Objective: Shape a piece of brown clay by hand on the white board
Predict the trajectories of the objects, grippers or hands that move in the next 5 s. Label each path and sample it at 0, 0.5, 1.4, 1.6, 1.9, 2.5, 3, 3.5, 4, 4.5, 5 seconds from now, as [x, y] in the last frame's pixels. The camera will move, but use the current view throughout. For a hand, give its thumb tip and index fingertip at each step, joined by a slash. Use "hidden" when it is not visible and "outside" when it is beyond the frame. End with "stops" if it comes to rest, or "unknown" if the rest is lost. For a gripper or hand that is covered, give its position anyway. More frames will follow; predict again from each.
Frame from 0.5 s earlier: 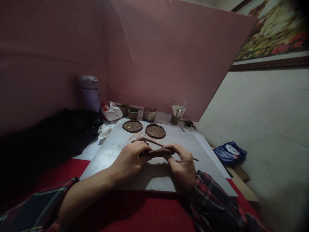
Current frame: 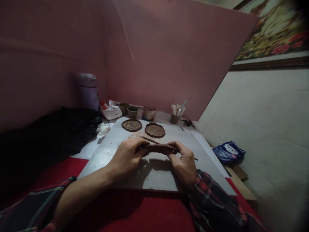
flat brown clay slab: [159, 149] [162, 151] [159, 152] [159, 151] [158, 153] [157, 156] [153, 161] [153, 160] [155, 160] [156, 158] [153, 162]
left hand: [148, 149]/[153, 147] [148, 150]/[153, 149] [148, 150]/[152, 150] [148, 150]/[153, 150] [147, 150]/[152, 150] [144, 144]/[150, 145] stops
right hand: [166, 150]/[164, 150] [168, 148]/[168, 142] [167, 146]/[167, 141] [166, 146]/[166, 142] [166, 148]/[165, 143] [163, 157]/[155, 151] [150, 174]/[149, 146] [152, 165]/[150, 143] [156, 151]/[150, 145] [155, 147]/[154, 147] [159, 165]/[157, 163]

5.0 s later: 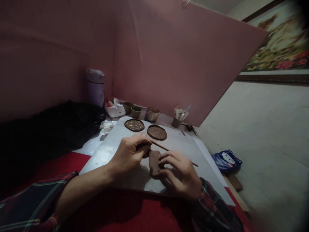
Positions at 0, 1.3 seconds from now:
flat brown clay slab: [155, 164] [158, 149]
left hand: [150, 146]/[155, 147] [155, 138]/[157, 132]
right hand: [162, 167]/[159, 165] [162, 140]/[162, 142]

